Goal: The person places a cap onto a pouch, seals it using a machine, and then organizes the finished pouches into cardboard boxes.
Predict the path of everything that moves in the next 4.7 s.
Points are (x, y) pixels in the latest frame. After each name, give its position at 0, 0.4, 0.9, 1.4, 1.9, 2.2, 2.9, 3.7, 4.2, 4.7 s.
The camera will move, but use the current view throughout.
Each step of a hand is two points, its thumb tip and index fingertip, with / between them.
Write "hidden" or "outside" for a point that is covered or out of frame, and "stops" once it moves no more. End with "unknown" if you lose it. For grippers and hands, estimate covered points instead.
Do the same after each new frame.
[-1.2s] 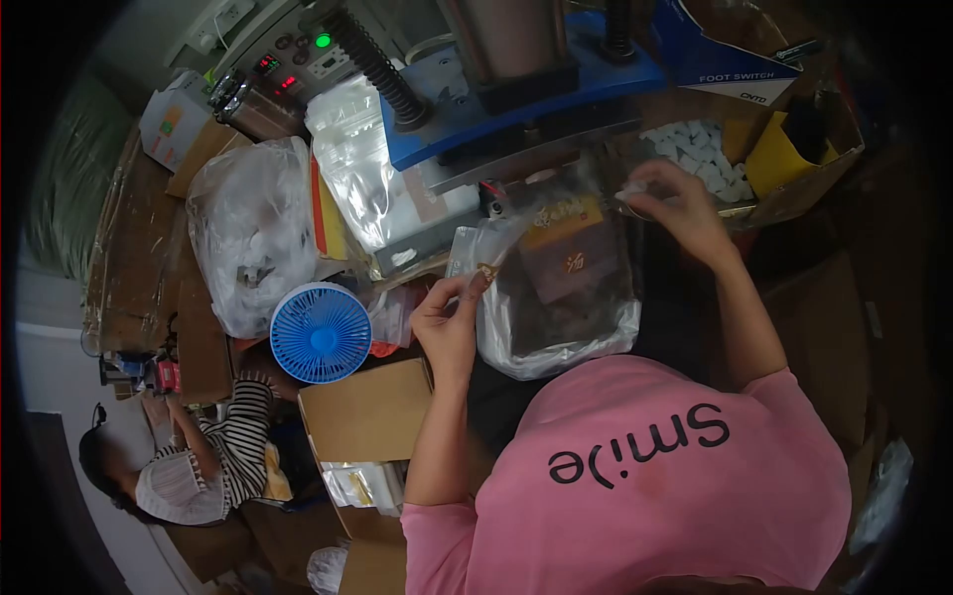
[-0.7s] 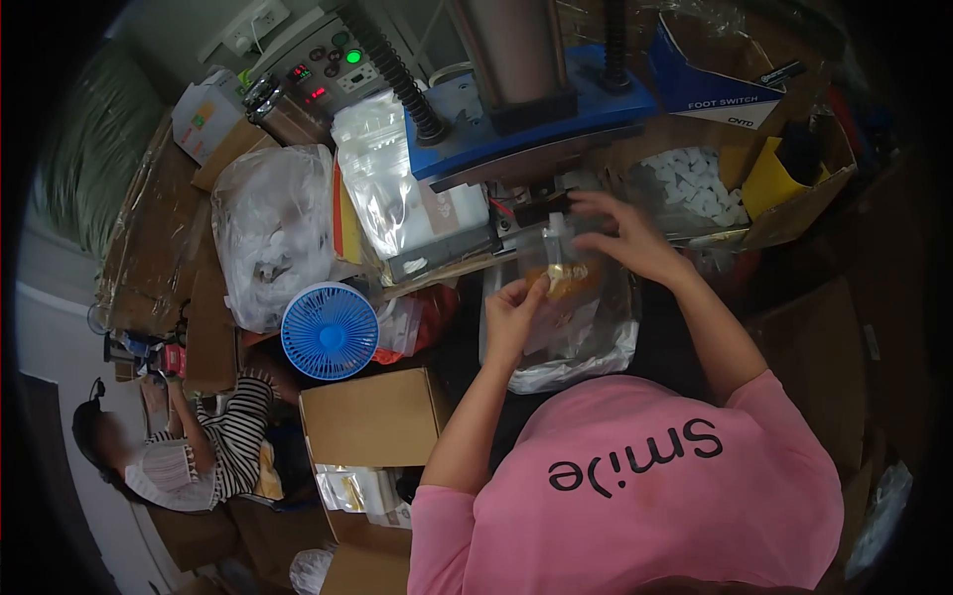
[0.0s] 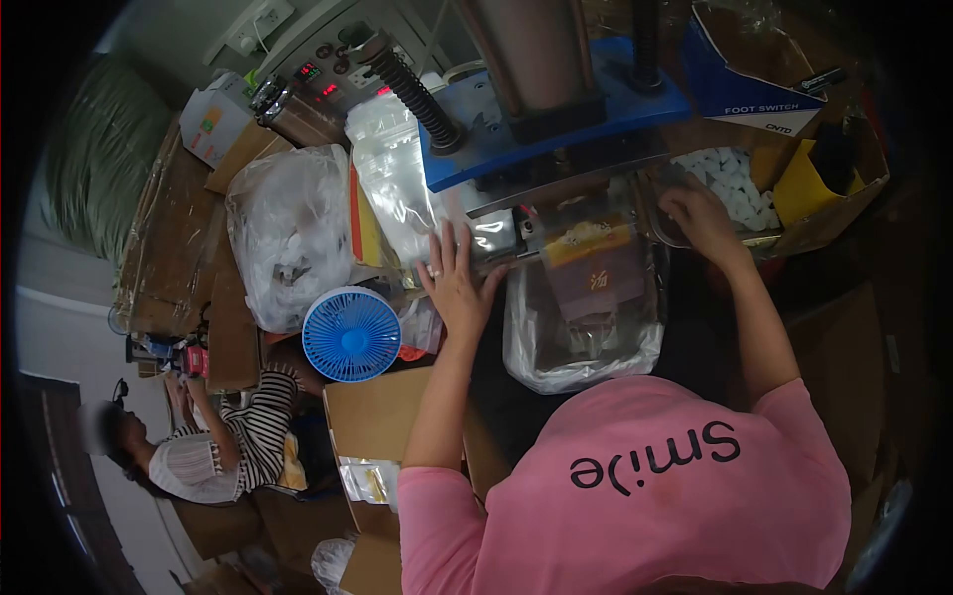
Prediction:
clear pouch with gold and brown label: hidden (528, 276) (591, 307) (596, 277) (594, 261) (594, 261) hidden hidden hidden hidden
clear pouch with gold and brown label: hidden hidden hidden (416, 183) (420, 184) (507, 259) (601, 277) (590, 270) hidden hidden
clear pouch with gold and brown label: hidden hidden hidden hidden hidden hidden (423, 182) (520, 264) (586, 295) (582, 270)
small white spout cap: hidden (636, 222) (612, 249) (569, 194) hidden hidden hidden hidden hidden hidden
small white spout cap: hidden hidden hidden hidden hidden (672, 196) (572, 194) hidden hidden hidden
small white spout cap: hidden hidden hidden hidden hidden hidden hidden (628, 222) (580, 223) hidden
left hand: (494, 260)/(464, 231) (520, 297)/(520, 298) (578, 296)/(581, 291) (565, 242)/(573, 248) (491, 262)/(468, 235) (493, 288)/(492, 282) (568, 244)/(573, 253) (509, 292)/(506, 289) (571, 279)/(574, 287) (533, 230)/(527, 227)
right hand: (671, 205)/(667, 196) (649, 228)/(647, 206) (620, 256)/(617, 238) (698, 187)/(706, 169) (691, 195)/(689, 178) (679, 207)/(675, 188) (683, 210)/(687, 194) (633, 232)/(634, 215) (609, 235)/(605, 214) (666, 182)/(666, 171)

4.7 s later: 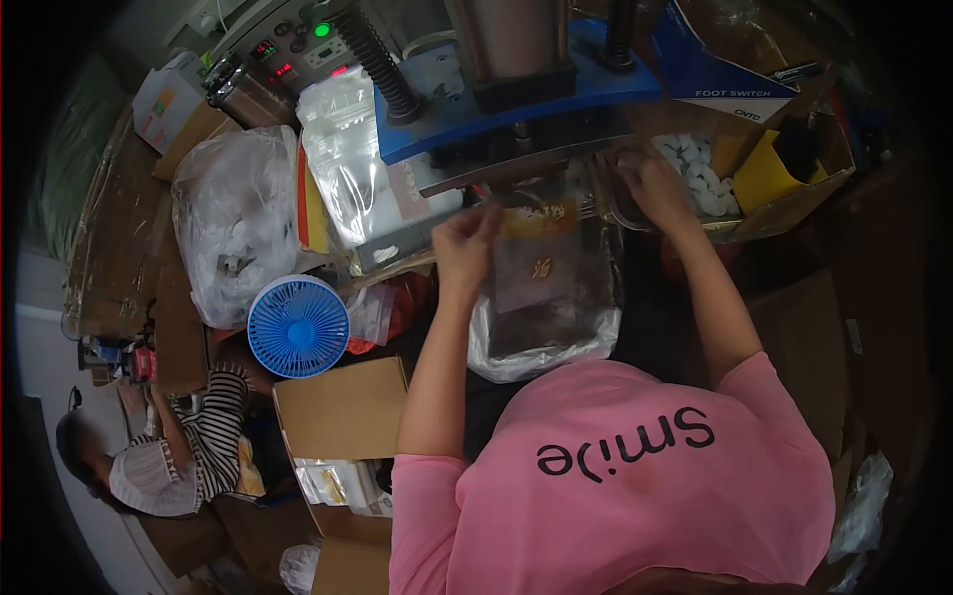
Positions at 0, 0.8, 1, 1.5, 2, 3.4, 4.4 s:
clear pouch with gold and brown label: (369, 161) (530, 292) (547, 274) (537, 255) (537, 255) hidden hidden
clear pouch with gold and brown label: hidden hidden hidden (355, 169) (359, 211) (554, 254) hidden
clear pouch with gold and brown label: hidden hidden hidden hidden hidden (372, 168) (535, 263)
small white spout cap: hidden (541, 247) (528, 192) hidden hidden hidden hidden
left hand: (488, 211)/(482, 209) (521, 290)/(520, 286) (525, 244)/(528, 254) (466, 209)/(440, 194) (424, 270)/(415, 259) (524, 216)/(531, 226) (524, 283)/(524, 285)
right hand: (626, 166)/(626, 155) (547, 255)/(539, 237) (587, 202)/(586, 173) (651, 179)/(651, 164) (657, 174)/(654, 167) (667, 177)/(674, 158) (644, 190)/(643, 180)

